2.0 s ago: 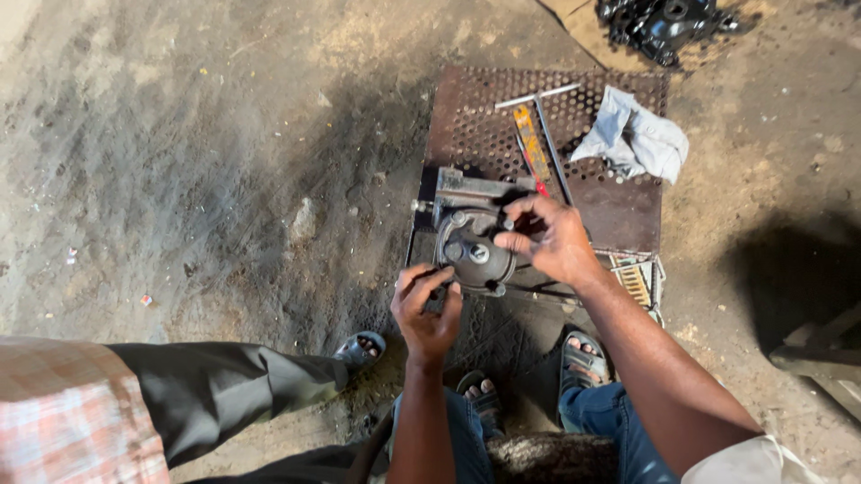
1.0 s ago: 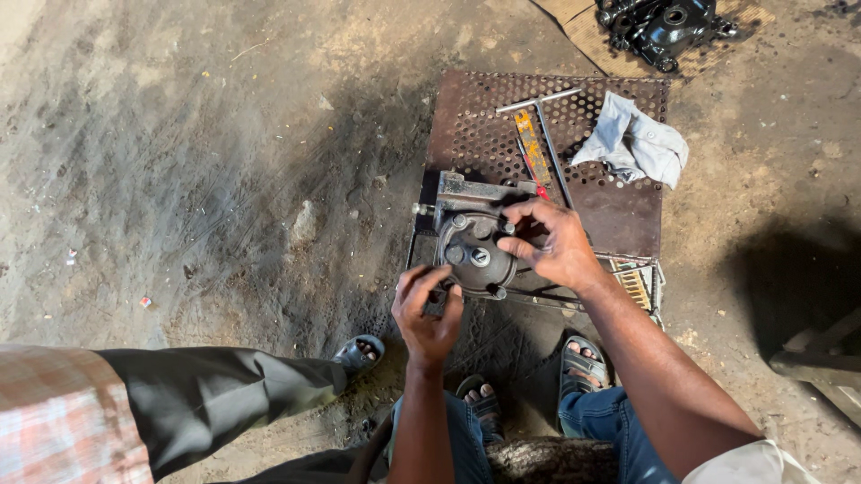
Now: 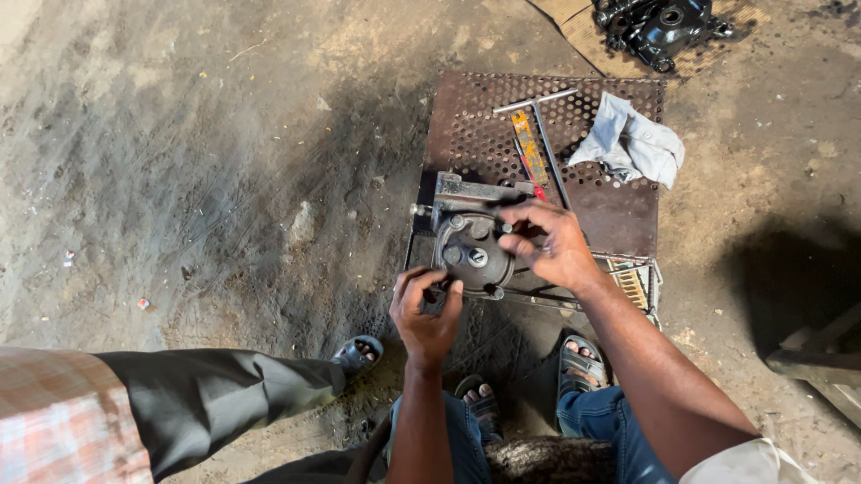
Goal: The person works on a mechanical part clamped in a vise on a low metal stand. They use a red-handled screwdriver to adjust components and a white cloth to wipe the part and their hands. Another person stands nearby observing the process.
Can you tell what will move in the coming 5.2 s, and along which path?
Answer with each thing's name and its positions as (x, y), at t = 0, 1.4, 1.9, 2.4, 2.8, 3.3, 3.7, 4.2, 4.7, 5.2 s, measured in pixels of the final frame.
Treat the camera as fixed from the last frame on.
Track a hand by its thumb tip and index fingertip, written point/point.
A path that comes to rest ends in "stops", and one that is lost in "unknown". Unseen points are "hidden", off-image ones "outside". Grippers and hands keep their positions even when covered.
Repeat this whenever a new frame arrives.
dark metal bolt: (507, 229) (506, 231) (510, 229) (509, 229) (510, 228) (510, 230) (510, 229) (509, 229) (507, 229) (550, 188)
right hand: (502, 243)/(507, 218) (501, 241)/(506, 224) (504, 241)/(512, 221) (506, 242)/(514, 223) (508, 240)/(511, 223) (505, 242)/(513, 223) (504, 242)/(510, 220) (505, 240)/(503, 221) (507, 237)/(504, 221) (564, 190)/(555, 181)

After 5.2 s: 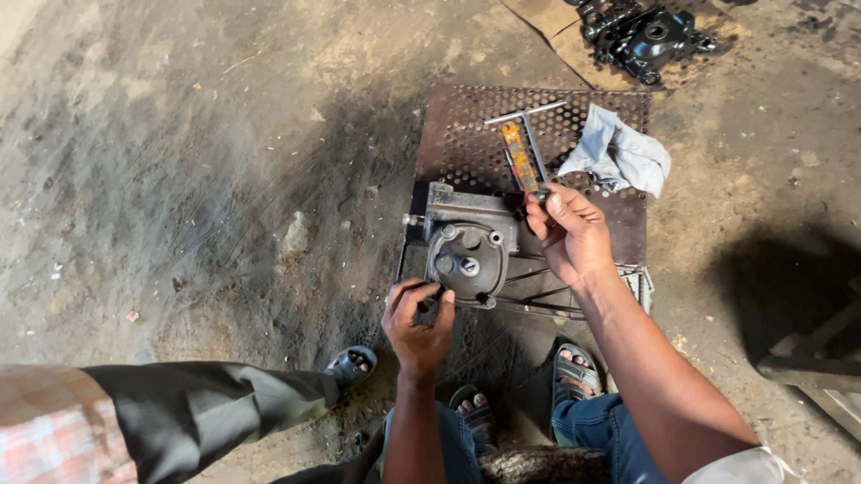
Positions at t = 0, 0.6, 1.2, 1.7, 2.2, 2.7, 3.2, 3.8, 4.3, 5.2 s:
dark metal bolt: (541, 196) (549, 180) (616, 164) (603, 152) (596, 154) (599, 151) (659, 157) (582, 163) stops
white cloth: (618, 153) (618, 153) (618, 153) (618, 153) (618, 153) (618, 153) (610, 148) (599, 153) (611, 144) (581, 163)
red-handled screwdriver: (521, 186) (521, 186) (521, 186) (522, 158) (519, 157) (540, 148) (633, 190) stops
left hand: (451, 291)/(436, 286) (442, 290)/(430, 280) (538, 222)/(535, 197) (524, 187)/(517, 172) (517, 182)/(497, 151) (519, 173)/(499, 154) (563, 167)/(538, 156) (561, 131)/(555, 132) (559, 163)/(569, 149) (559, 164)/(561, 165)
right hand: (554, 198)/(545, 189) (558, 190)/(557, 183) (632, 162)/(628, 165) (611, 166)/(610, 157) (601, 167)/(610, 156) (600, 167)/(605, 154) (663, 171)/(664, 167) (590, 179)/(592, 164) (595, 159)/(581, 176) (582, 171)/(580, 176)

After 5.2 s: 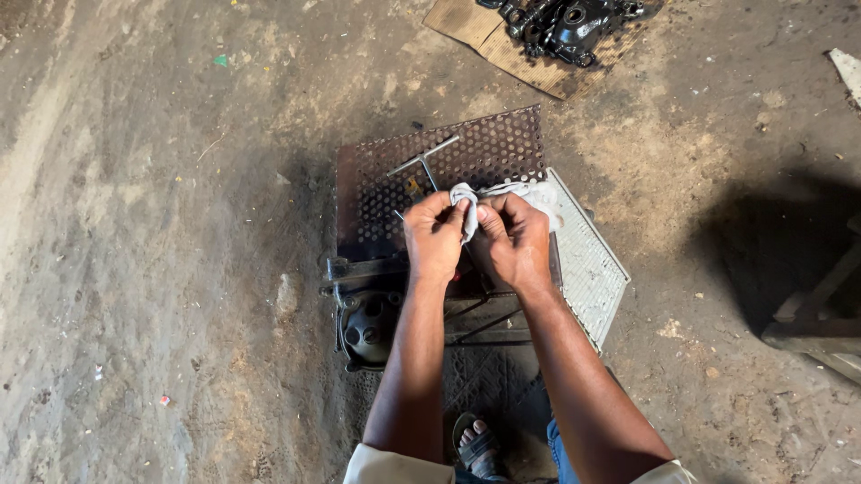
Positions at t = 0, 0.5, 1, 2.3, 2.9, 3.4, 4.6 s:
white cloth: (470, 206) (453, 206) (475, 212) (457, 218) (465, 225) (453, 220) (472, 224)
left hand: (465, 201)/(468, 202) (438, 201)/(441, 198) (473, 215)/(468, 198) (454, 213)/(453, 200) (459, 210)/(459, 205) (445, 208)/(447, 197) (465, 203)/(465, 198)
right hand: (479, 209)/(482, 213) (477, 210)/(481, 193) (491, 194)/(485, 222) (470, 219)/(472, 203) (474, 217)/(472, 212) (482, 212)/(482, 199) (479, 218)/(482, 204)

